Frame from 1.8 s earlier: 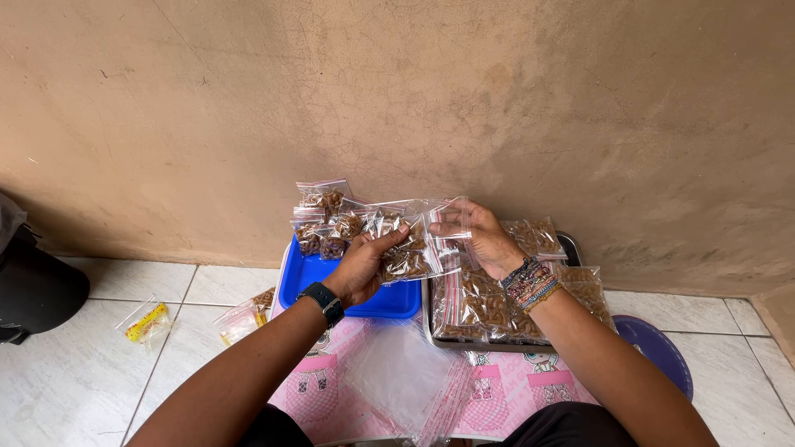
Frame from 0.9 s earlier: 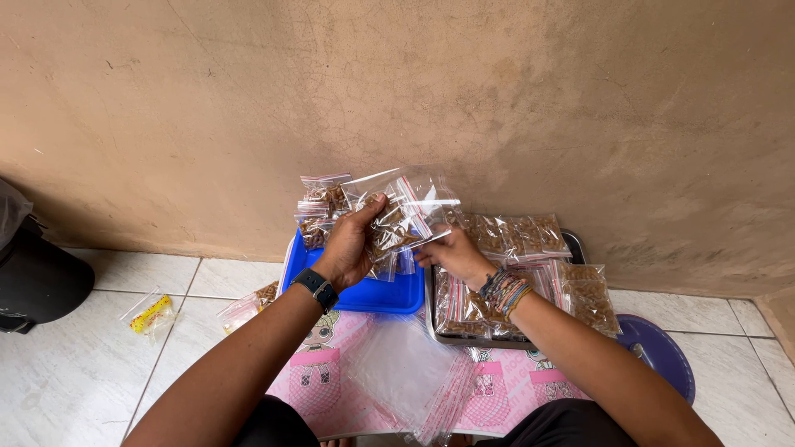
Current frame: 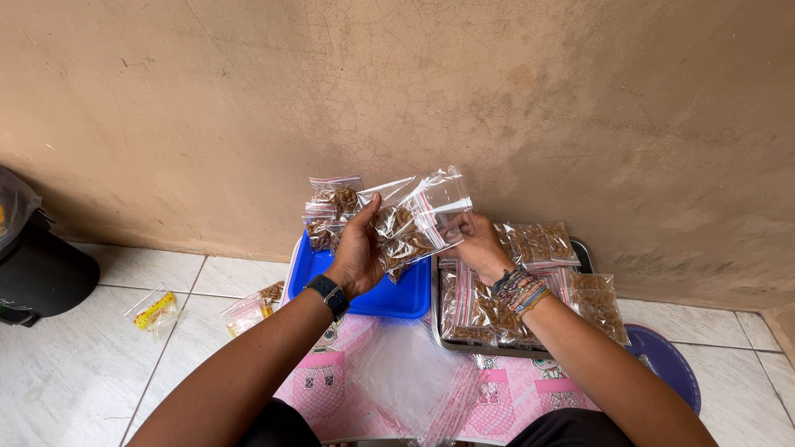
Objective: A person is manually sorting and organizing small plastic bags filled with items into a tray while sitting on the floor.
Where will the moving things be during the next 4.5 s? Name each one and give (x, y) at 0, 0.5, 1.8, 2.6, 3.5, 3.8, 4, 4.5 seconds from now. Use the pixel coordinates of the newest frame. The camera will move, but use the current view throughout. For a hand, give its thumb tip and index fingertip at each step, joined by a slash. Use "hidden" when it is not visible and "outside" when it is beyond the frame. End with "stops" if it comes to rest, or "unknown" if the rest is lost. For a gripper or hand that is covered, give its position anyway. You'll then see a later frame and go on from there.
clear outer bag of snack packets: (412, 227) (408, 242) (428, 263) (435, 267) (439, 265) (442, 268) stops
small zip packet of brown snacks: (450, 232) (469, 225) (430, 241) stops
left hand: (376, 189)/(387, 201) (383, 191)/(375, 212) (414, 203)/(406, 219) (426, 249)/(439, 254) (423, 231)/(440, 241) (433, 248)/(441, 257) (437, 258)/(438, 262) (437, 265)/(437, 264)
right hand: (443, 232)/(447, 228) (485, 211)/(491, 210) (435, 241)/(451, 205) (436, 257)/(438, 241) (440, 244)/(443, 237) (441, 243)/(447, 237) (439, 247)/(441, 237) (441, 250)/(443, 240)

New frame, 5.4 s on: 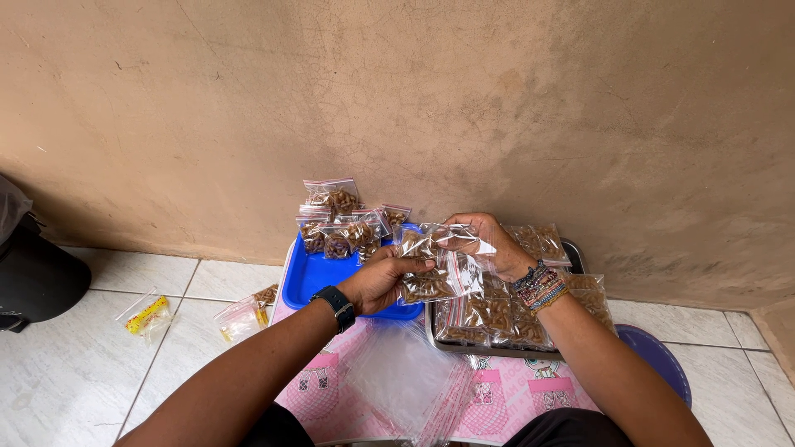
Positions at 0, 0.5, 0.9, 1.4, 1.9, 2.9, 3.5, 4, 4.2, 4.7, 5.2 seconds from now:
clear outer bag of snack packets: (434, 264) (431, 260) (429, 260) (421, 250) (424, 250) (430, 255) (429, 250) (432, 252) (430, 239) (431, 219) (433, 228)
small zip packet of brown snacks: (421, 242) (418, 236) (414, 234) (406, 228) (408, 228) hidden hidden hidden hidden hidden hidden
left hand: (426, 267)/(427, 259) (428, 260)/(429, 255) (421, 245)/(428, 250) (414, 242)/(420, 245) (418, 235)/(428, 240) (410, 227)/(426, 241) (410, 223)/(426, 236) (410, 232)/(422, 237) (406, 225)/(417, 232) (405, 223)/(410, 224) (427, 249)/(422, 239)
right hand: (436, 242)/(438, 236) (439, 234)/(442, 229) (442, 234)/(448, 225) (436, 240)/(437, 237) (432, 240)/(434, 231) (438, 231)/(440, 223) (443, 234)/(440, 233) (435, 238)/(439, 239) (482, 186)/(443, 210) (444, 213)/(447, 206) (435, 229)/(441, 200)

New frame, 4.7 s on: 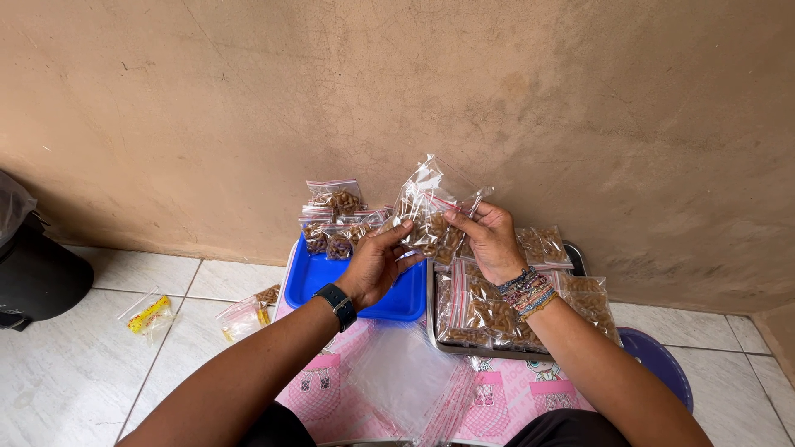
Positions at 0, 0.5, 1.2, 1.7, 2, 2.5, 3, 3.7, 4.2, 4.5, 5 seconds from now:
clear outer bag of snack packets: (434, 221) (435, 231) (444, 261) (444, 260) (434, 238) (436, 244) (437, 256) (431, 224) (429, 233) stops
left hand: (408, 225)/(413, 226) (430, 252)/(424, 241) (429, 277)/(428, 261) (430, 277)/(429, 264) (427, 255)/(423, 241) (427, 263)/(422, 242) (429, 271)/(428, 252) (426, 248)/(419, 232) (407, 216)/(407, 228) (397, 207)/(405, 212) (390, 205)/(395, 199)
right hand: (447, 216)/(449, 209) (438, 232)/(444, 203) (457, 251)/(455, 246) (451, 232)/(451, 235) (457, 218)/(456, 190) (497, 182)/(471, 213) (462, 252)/(461, 250) (439, 223)/(442, 212) (450, 208)/(447, 213) (451, 202)/(443, 207) (464, 201)/(462, 199)

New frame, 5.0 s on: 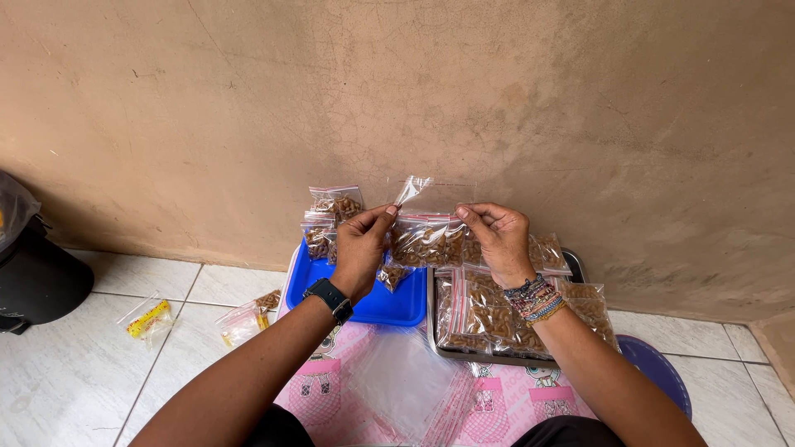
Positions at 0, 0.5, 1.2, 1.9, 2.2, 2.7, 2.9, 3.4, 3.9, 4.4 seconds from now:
left hand: (393, 212)/(398, 207) (391, 209)/(393, 205) (400, 225)/(397, 202) (399, 228)/(395, 228) (394, 219)/(396, 220) (386, 213)/(389, 214) (382, 212)/(385, 212) (381, 215)/(384, 215) (377, 211)/(381, 214) (408, 226)/(406, 227)
right hand: (465, 210)/(463, 207) (469, 208)/(479, 198) (460, 224)/(460, 210) (462, 228)/(468, 225) (463, 222)/(467, 220) (464, 212)/(460, 224) (459, 223)/(455, 214) (452, 228)/(456, 217) (453, 217)/(461, 205) (450, 232)/(449, 222)

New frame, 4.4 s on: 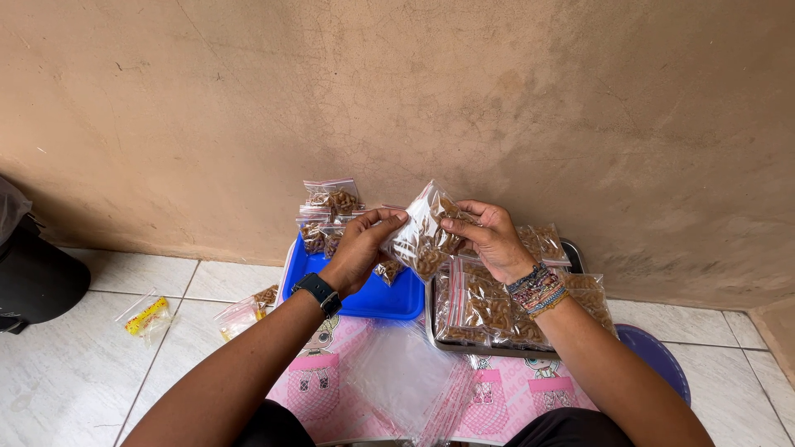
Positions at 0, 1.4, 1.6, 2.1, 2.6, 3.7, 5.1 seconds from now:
clear outer bag of snack packets: (424, 232) (424, 239) (416, 234) (416, 232) (409, 224) (467, 250) (550, 310)
left hand: (404, 217)/(402, 218) (432, 250)/(425, 241) (427, 240)/(419, 235) (431, 244)/(421, 234) (426, 238)/(415, 224) (472, 256)/(465, 235) (459, 303)/(458, 298)
right hand: (446, 223)/(446, 212) (432, 224)/(439, 231) (428, 247)/(439, 245) (423, 256)/(432, 243) (426, 252)/(435, 249) (477, 223)/(470, 238) (540, 292)/(563, 275)

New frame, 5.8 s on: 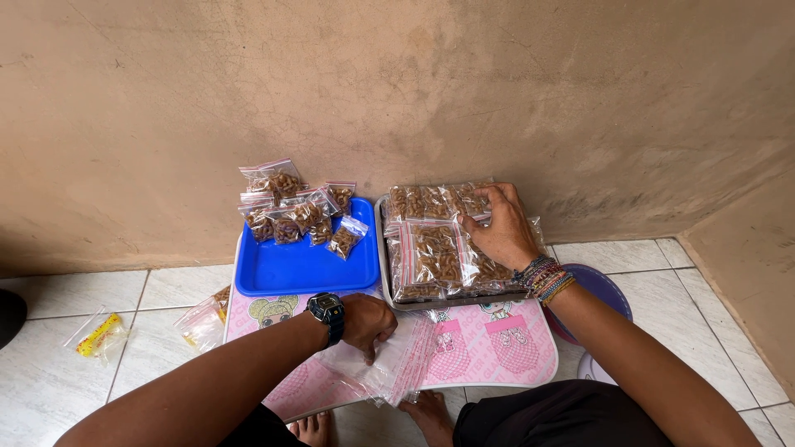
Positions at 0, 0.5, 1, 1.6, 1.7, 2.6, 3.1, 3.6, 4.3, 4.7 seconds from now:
empty clear plastic bag: (379, 351) (391, 294) (321, 219) (298, 206) (296, 205) (314, 229) (318, 237) (324, 233) (333, 247) (324, 242)
small zip packet of brown snacks: (347, 237) (347, 237) (347, 237) (347, 237) (333, 239) (366, 181) (350, 201) (352, 208) (360, 197) (357, 211)
left hand: (370, 363)/(377, 342) (364, 295)/(371, 300) (286, 184)/(317, 200) (297, 208)/(288, 210) (296, 207)/(288, 208) (314, 229)/(307, 227) (318, 226)/(312, 233) (307, 207)/(318, 222) (318, 226)/(321, 231) (318, 214)/(322, 227)
right hand: (465, 219)/(477, 194) (402, 209)/(390, 209) (356, 221)/(349, 189) (350, 203)/(346, 202) (338, 232)/(337, 222) (350, 186)/(358, 178) (338, 191)/(342, 188) (337, 219)/(341, 203) (343, 211)/(346, 190) (342, 219)/(343, 200)

